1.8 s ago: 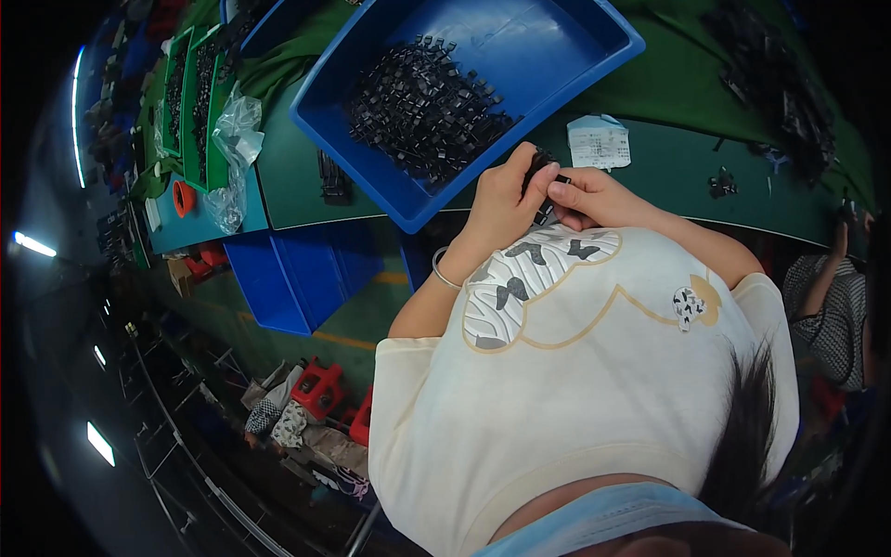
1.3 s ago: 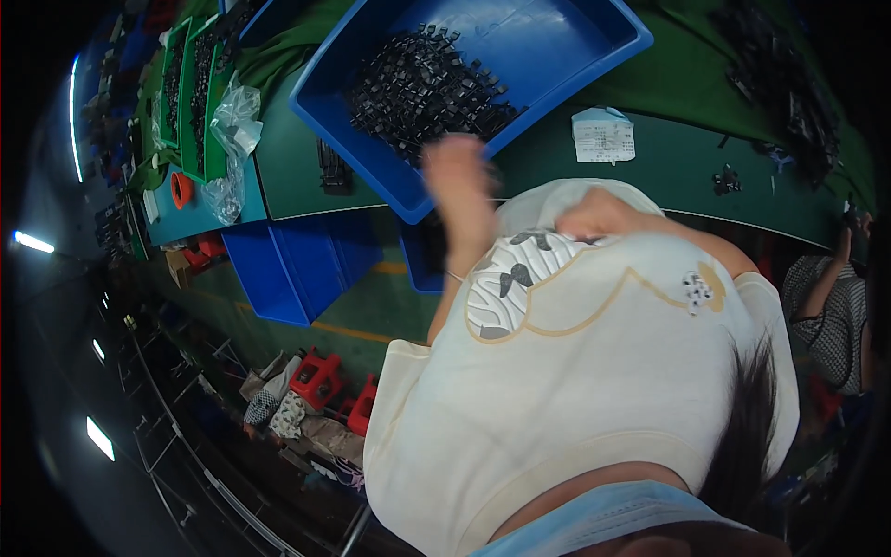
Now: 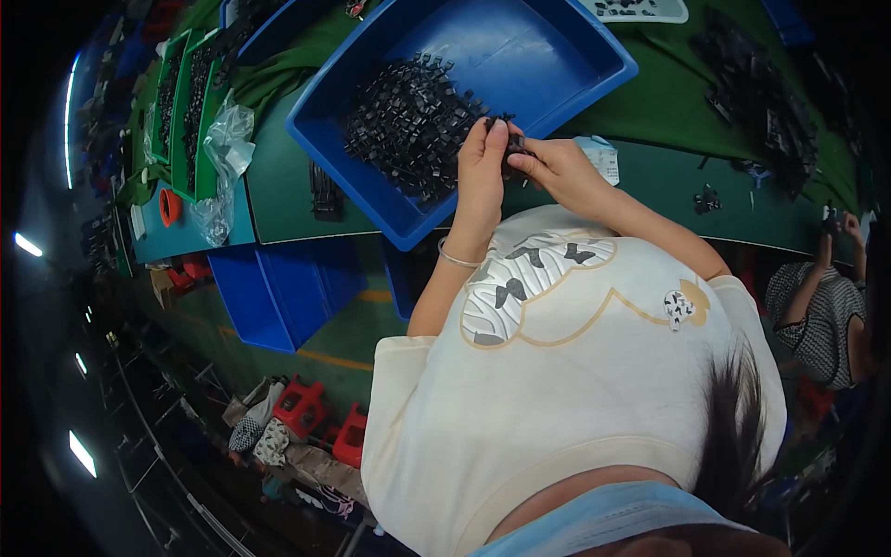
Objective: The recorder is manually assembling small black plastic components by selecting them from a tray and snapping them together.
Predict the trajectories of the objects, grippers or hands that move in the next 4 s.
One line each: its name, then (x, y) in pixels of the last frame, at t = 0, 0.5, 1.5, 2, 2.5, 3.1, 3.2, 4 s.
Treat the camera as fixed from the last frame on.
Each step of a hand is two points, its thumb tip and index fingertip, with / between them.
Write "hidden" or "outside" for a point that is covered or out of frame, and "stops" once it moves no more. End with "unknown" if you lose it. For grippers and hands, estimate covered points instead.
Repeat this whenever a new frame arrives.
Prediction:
bunch of black plastic parts: (512, 146) (492, 155) (467, 135) (413, 133) (441, 133) (469, 145) (469, 146) (410, 78)
left hand: (495, 123)/(510, 135) (493, 130)/(488, 134) (444, 108)/(466, 128) (386, 109)/(408, 123) (427, 108)/(429, 120) (481, 132)/(470, 149) (482, 135)/(472, 151) (410, 65)/(420, 75)
right hand: (511, 164)/(515, 166) (501, 180)/(521, 181) (485, 169)/(497, 183) (487, 183)/(492, 195) (488, 232)/(495, 228) (488, 153)/(496, 172) (489, 153)/(495, 173) outside

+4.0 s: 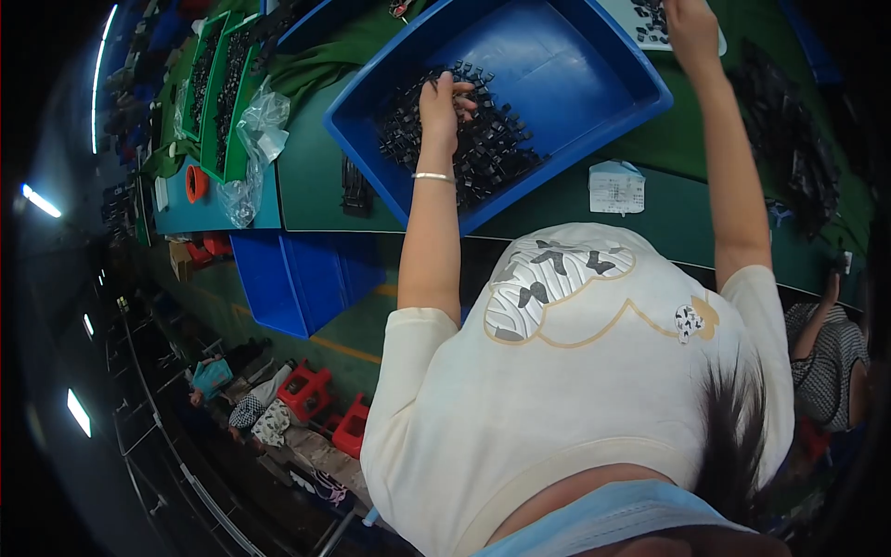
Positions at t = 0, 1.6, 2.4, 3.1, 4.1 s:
bunch of black plastic parts: (445, 89) (468, 233) (519, 186) (503, 162) (434, 101)
left hand: (446, 76)/(455, 86) (474, 191)/(476, 216) (535, 175)/(539, 194) (516, 147)/(518, 164) (457, 93)/(450, 94)
right hand: outside (605, 161)/(619, 189) (542, 199)/(548, 216) (528, 209)/(531, 213) (670, 6)/outside

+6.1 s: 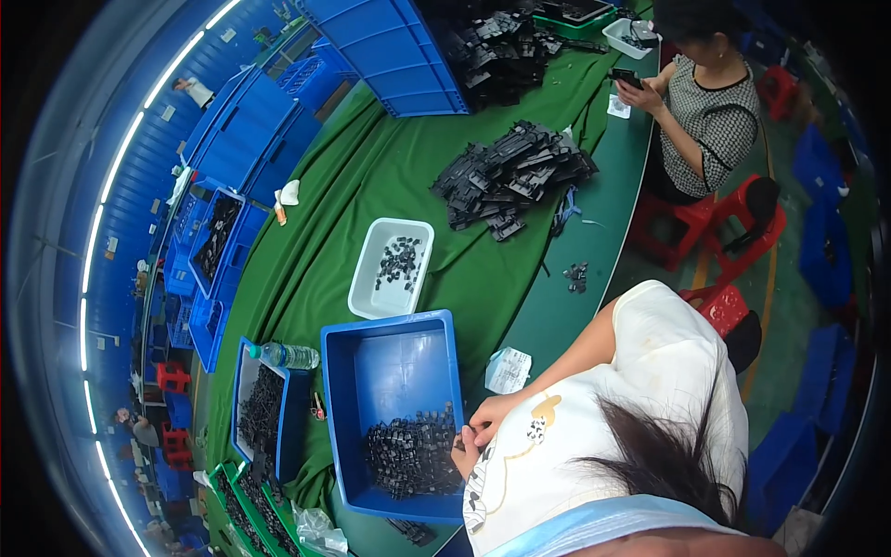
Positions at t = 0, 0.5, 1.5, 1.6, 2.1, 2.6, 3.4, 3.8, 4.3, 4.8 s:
bunch of black plastic parts: (461, 441) (448, 441) (422, 441) (415, 435) (392, 440) (411, 432) hidden hidden (445, 414) (448, 496)
left hand: (462, 426)/(479, 434) (444, 446)/(462, 457) (418, 425)/(434, 436) (404, 426)/(424, 437) (386, 424)/(400, 428) (406, 418)/(420, 422) (403, 428)/(396, 420) (397, 428)/(396, 424) (451, 417)/(445, 418) (443, 467)/(446, 469)
right hand: (477, 444)/(488, 437) (490, 423)/(499, 422) (467, 448)/(469, 442) (480, 460)/(480, 456) (421, 421)/(431, 423) (434, 430)/(447, 430) (460, 413)/(467, 419) (457, 414)/(463, 418) (447, 408)/(447, 414) (500, 385)/(515, 382)

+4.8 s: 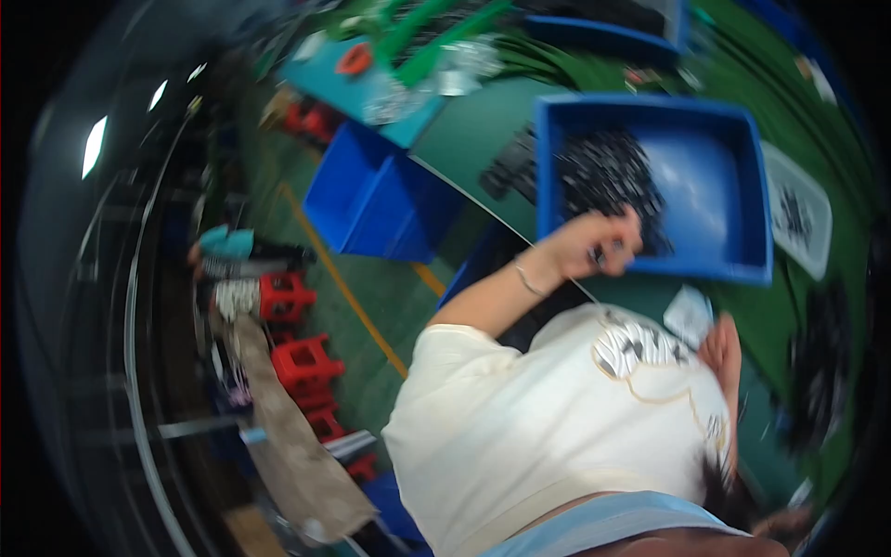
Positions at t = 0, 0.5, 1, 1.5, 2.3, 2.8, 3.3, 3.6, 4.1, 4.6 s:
bunch of black plastic parts: (600, 253) (662, 244) (653, 217) (629, 175) (569, 142) (616, 183) (668, 238) (658, 291) (657, 242) (646, 203)
left hand: (644, 255)/(639, 258) (683, 251)/(671, 255) (672, 217)/(659, 223) (650, 168)/(641, 181) (589, 135)/(593, 145) (640, 195)/(635, 181) (677, 256)/(673, 250) (663, 280)/(652, 285) (670, 239)/(661, 243) (667, 203)/(661, 212)
right hand: (703, 326)/(703, 344) (664, 275)/(671, 284) (663, 249)/(652, 263) (669, 243)/(658, 264) (726, 278)/(723, 285) (791, 221)/(796, 211) (684, 248)/(682, 250) (699, 311)/(696, 331) (660, 274)/(659, 282) (665, 236)/(651, 248)

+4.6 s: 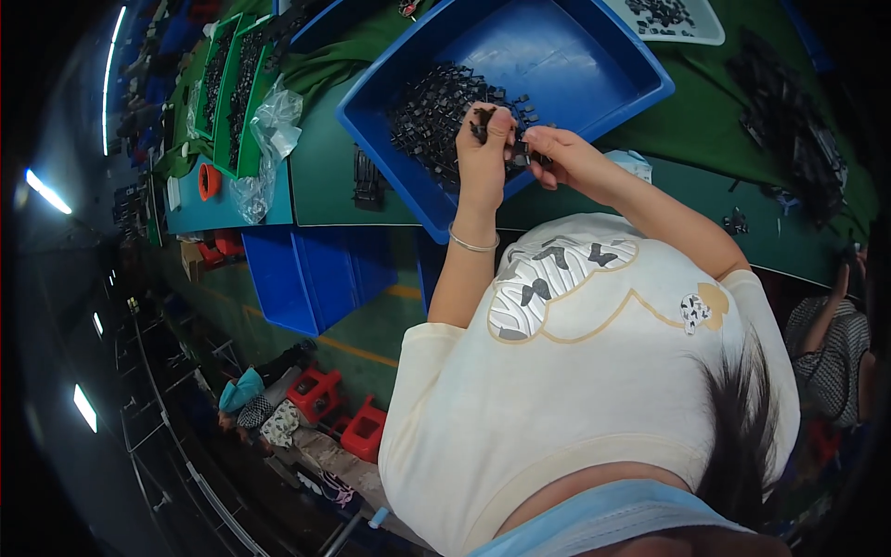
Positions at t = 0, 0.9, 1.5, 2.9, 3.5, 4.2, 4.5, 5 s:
bunch of black plastic parts: (483, 125) (504, 110) (515, 103) hidden (495, 154) (470, 135) (457, 153) (422, 54)
left hand: (503, 109)/(506, 120) (527, 109)/(510, 104) (527, 112)/(515, 99) (531, 190)/(530, 199) (514, 139)/(508, 151) (481, 116)/(482, 129) (432, 121)/(436, 136) (407, 21)/(413, 35)
right hand: (528, 138)/(525, 159) (670, 3)/outside (567, 99)/(566, 79) (618, 218)/(633, 233) (537, 169)/(530, 191) (509, 169)/(519, 162) (529, 245)/(541, 243) (682, 25)/(688, 5)

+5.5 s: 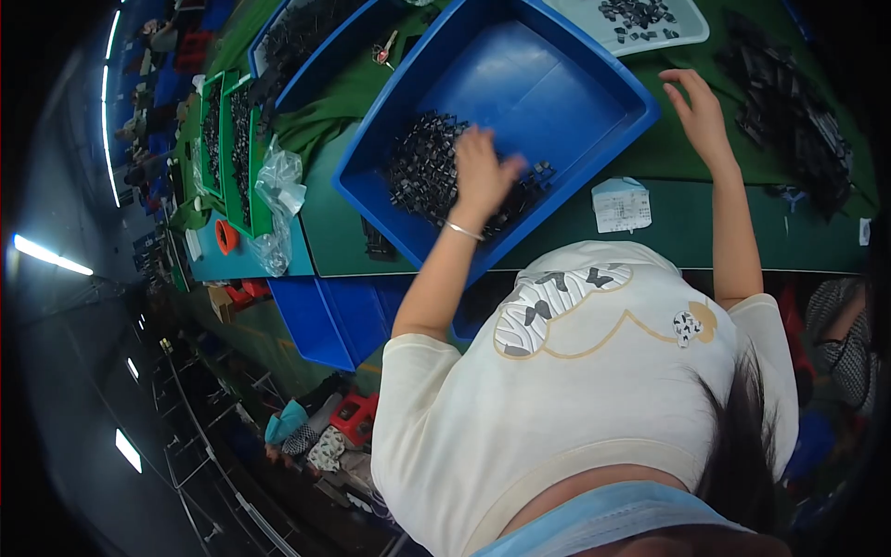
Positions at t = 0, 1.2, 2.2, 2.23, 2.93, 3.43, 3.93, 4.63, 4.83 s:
black plastic clip strip: hidden hidden (495, 172) (495, 173) (437, 170) (495, 177) (458, 151) (519, 205) (557, 285)
left hand: (517, 159)/(491, 133) (444, 187)/(419, 178) (496, 176)/(496, 175) (496, 175)/(496, 176) (439, 160)/(454, 167) (473, 144)/(486, 158) (454, 142)/(470, 150) (521, 204)/(524, 215) (546, 276)/(544, 300)
right hand: (670, 88)/(669, 77) (491, 183)/(496, 181) (511, 188)/(525, 185) (511, 190)/(526, 186) (511, 174)/(510, 197) (502, 208)/(521, 206) (510, 155)/(495, 173) (528, 204)/(539, 218) (567, 285)/(593, 291)

